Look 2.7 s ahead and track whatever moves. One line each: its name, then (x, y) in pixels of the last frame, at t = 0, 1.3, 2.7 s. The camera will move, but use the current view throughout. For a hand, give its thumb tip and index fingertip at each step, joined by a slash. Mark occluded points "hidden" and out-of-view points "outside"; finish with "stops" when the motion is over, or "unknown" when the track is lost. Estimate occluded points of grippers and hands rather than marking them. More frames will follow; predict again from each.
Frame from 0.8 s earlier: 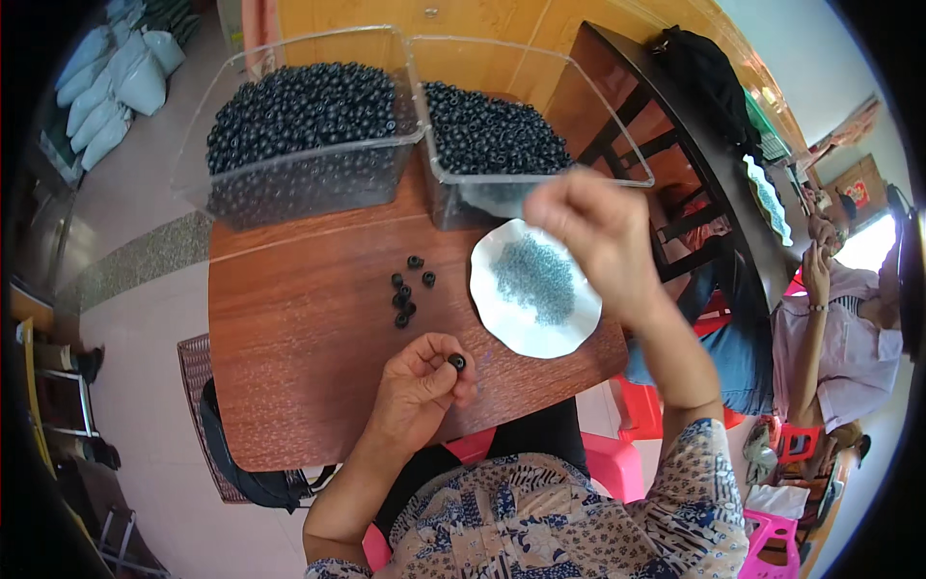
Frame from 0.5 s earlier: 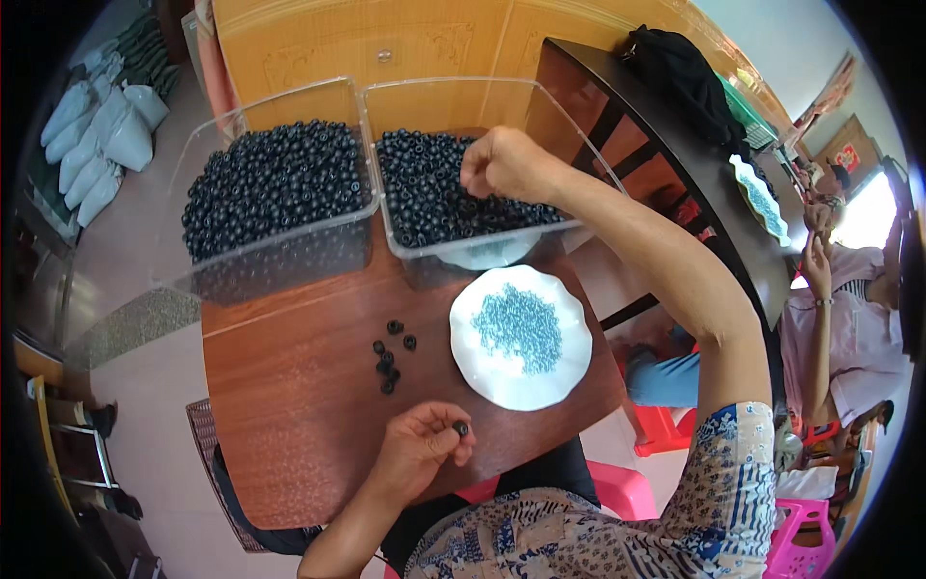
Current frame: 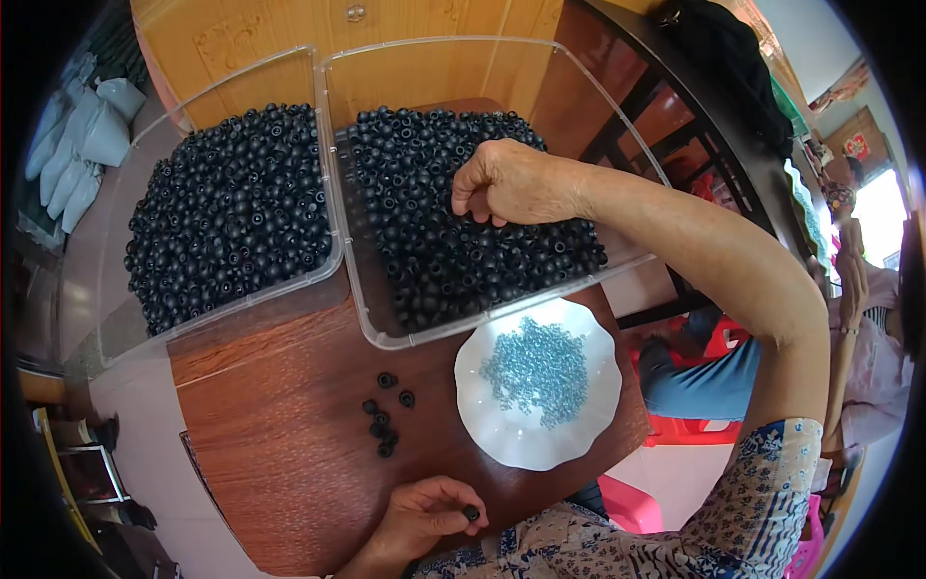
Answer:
right hand: (484, 203)/(463, 214) (389, 257)/(415, 286) (453, 221)/(430, 221)

